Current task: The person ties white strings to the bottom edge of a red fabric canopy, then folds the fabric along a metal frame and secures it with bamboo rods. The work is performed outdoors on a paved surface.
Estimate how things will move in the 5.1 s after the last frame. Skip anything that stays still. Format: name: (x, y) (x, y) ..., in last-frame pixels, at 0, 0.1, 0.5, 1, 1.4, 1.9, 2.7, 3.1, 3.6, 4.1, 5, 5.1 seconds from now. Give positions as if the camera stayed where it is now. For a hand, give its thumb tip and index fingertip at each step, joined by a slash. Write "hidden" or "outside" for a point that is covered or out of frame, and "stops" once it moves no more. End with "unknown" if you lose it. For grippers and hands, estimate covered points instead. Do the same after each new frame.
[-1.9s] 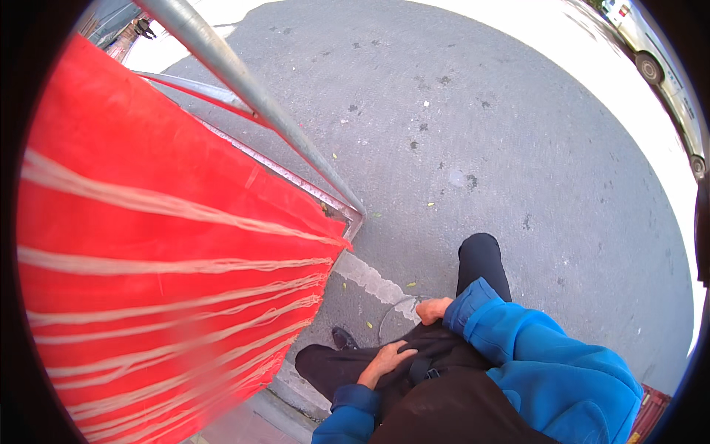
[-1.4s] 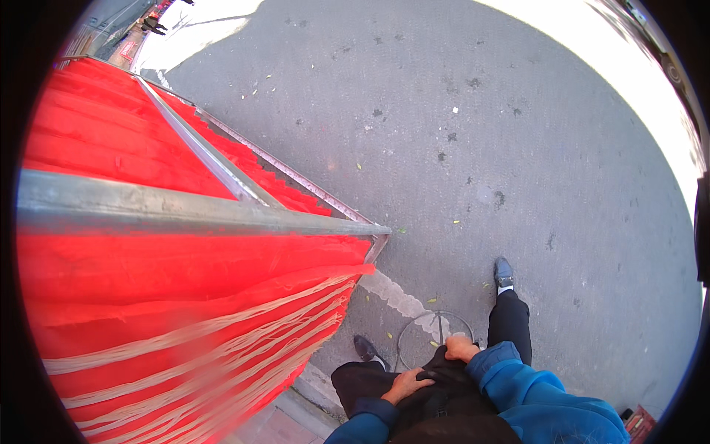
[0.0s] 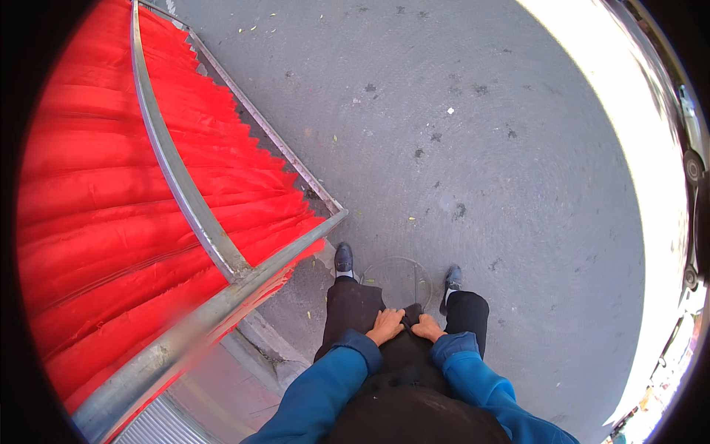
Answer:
metal stool with round wire base: (399, 289) (400, 282) (443, 259) (430, 221) (426, 172) (402, 154) (358, 123) (346, 121) (340, 140) hidden hidden hidden
red fabric sheet with dense white strands: hidden hidden hidden hidden hidden hidden hidden hidden (139, 224) (139, 224) (137, 248) (131, 253)
left hand: (402, 326)/(402, 316) (406, 320)/(405, 310) (454, 293)/(450, 284) (449, 249)/(447, 247) (456, 187)/(446, 185) (434, 152)/(423, 158) (392, 115)/(386, 127) (377, 114)/(375, 125) (344, 111)/(351, 125) (241, 212)/(242, 232) (211, 233)/(218, 268) (195, 232)/(201, 262)
right hand: (414, 328)/(418, 324) (419, 322)/(423, 317) (470, 291)/(470, 285) (472, 244)/(468, 239) (467, 167)/(461, 166) (433, 132)/(427, 138) (376, 101)/(375, 107) (360, 102)/(361, 109) (236, 221)/(233, 215) (243, 176)/(244, 178) (199, 207)/(202, 198) (201, 205)/(204, 197)

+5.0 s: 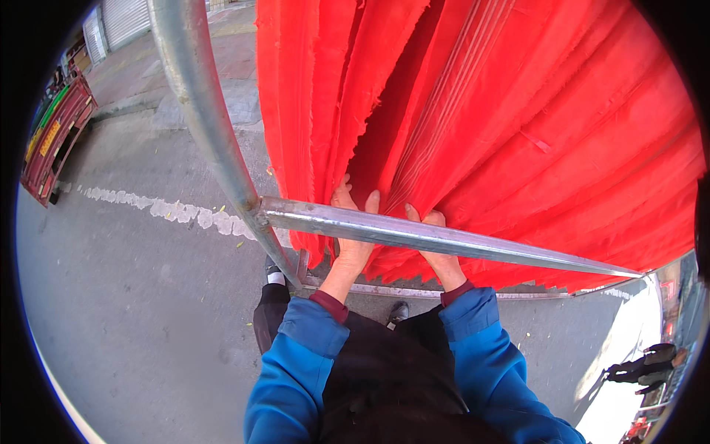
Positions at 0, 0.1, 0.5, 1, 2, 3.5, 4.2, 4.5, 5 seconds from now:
red fabric sheet with dense white strands: (427, 133) (431, 123) (430, 122) (411, 86) (424, 64) outside (485, 36) (474, 28) (474, 42)
left hand: (376, 197)/(344, 172) (391, 187)/(364, 165) (370, 173)/(364, 173) (349, 148)/(344, 156) (289, 156)/(288, 168) outside/(323, 8) (395, 51)/(371, 42) (380, 61)/(370, 56) (294, 45)/(283, 50)
right hand: (409, 209)/(414, 217) (409, 211)/(413, 219) (406, 205)/(414, 209) (405, 157)/(403, 161) (483, 173)/(472, 179) (523, 25)/(517, 46) (484, 45)/(489, 64) (437, 65)/(447, 79) (527, 87)/(524, 95)

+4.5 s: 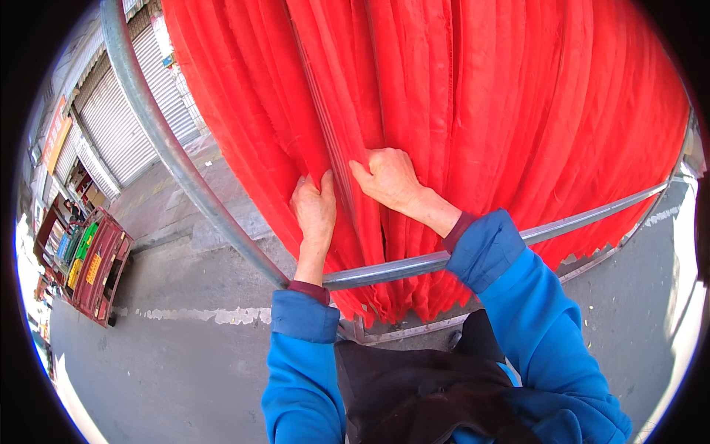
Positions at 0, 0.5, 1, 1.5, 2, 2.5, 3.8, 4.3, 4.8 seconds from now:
red fabric sheet with dense white strands: (338, 150) (344, 153) (354, 171) (345, 199) (337, 216) (344, 220) (351, 232) (349, 233) (360, 240)
left hand: (325, 173)/(320, 171) (274, 186)/(270, 189) (300, 203)/(293, 208) (325, 224)/(316, 225) (327, 226)/(316, 235) (366, 308)/(367, 303) (389, 293)/(373, 293) (371, 293)/(364, 309) (339, 305)/(334, 314)
right hand: (352, 163)/(367, 163) (422, 131)/(428, 135) (416, 141)/(426, 147) (410, 244)/(408, 236) (349, 286)/(348, 276) (372, 277)/(368, 275) (392, 284)/(400, 294) (384, 287)/(397, 294) (423, 268)/(429, 271)

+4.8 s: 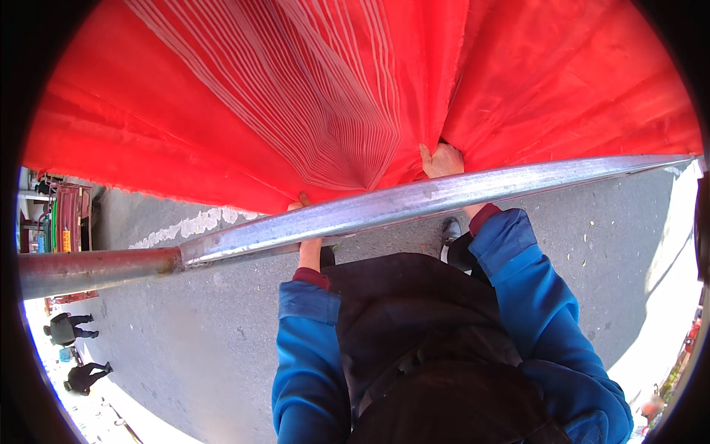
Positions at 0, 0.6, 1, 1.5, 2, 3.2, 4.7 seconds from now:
red fabric sheet with dense white strands: (327, 105) (345, 94) (357, 89) (370, 90) (327, 88) (343, 105) (330, 107)
left hand: (307, 195)/(303, 206) (308, 204)/(297, 203) (348, 204)/(346, 207) (364, 200)/(360, 200) (351, 193)/(343, 192) (353, 190)/(351, 183) (366, 186)/(360, 183)
right hand: (420, 146)/(428, 150) (456, 131)/(462, 142) (440, 155)/(447, 165) (421, 182)/(424, 176) (382, 205)/(384, 197) (372, 178)/(372, 158) (322, 184)/(335, 179)

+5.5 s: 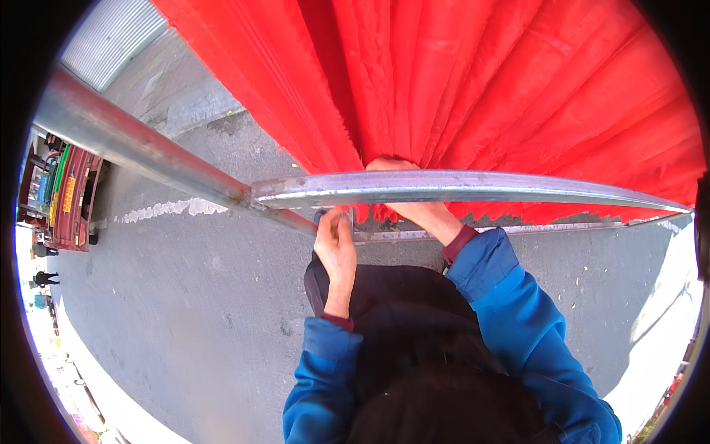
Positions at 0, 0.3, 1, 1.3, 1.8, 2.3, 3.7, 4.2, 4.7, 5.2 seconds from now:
red fabric sheet with dense white strands: (377, 89) outside stops
red fabric sheet with sparse white strands: (277, 78) (277, 78) (273, 8) (278, 21) (279, 38) (295, 22) outside outside outside outside
left hand: (339, 219)/(338, 214) (251, 219)/(252, 219) (276, 97)/(264, 104) (261, 96)/(258, 101) (226, 103)/(217, 110) (254, 86)/(244, 87) unknown
right hand: (369, 181)/(375, 179) (363, 251)/(363, 245) (272, 64)/(301, 54) (314, 53)/(338, 62) (396, 28)/(416, 45) (378, 31)/(406, 50) unknown

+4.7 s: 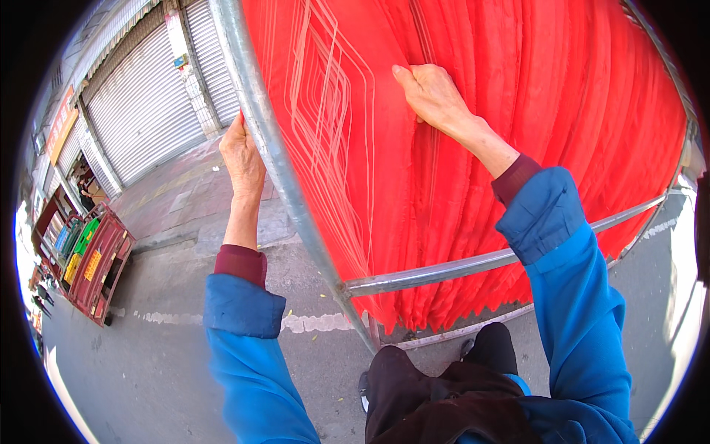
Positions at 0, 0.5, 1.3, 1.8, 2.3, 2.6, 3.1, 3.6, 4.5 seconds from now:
red fabric sheet with sparse white strands: (327, 128) (342, 132) (331, 184) (338, 196) (341, 213) (337, 219) (332, 211) (364, 135) (364, 135)
left hand: (256, 116)/(258, 111) (303, 126)/(298, 138) (314, 233)/(310, 234) (323, 251)/(320, 249) (324, 280)/(321, 280) (316, 285)/(315, 284) (337, 310)/(337, 309) (404, 343)/(404, 340) (442, 217)/(438, 221)
right hand: (395, 69)/(413, 97) (384, 84)/(396, 106) (385, 193)/(394, 199) (375, 213)/(387, 214) (392, 225)/(401, 228) (394, 225)/(401, 229) (403, 277)/(401, 267) (437, 319)/(433, 315) (474, 219)/(483, 213)

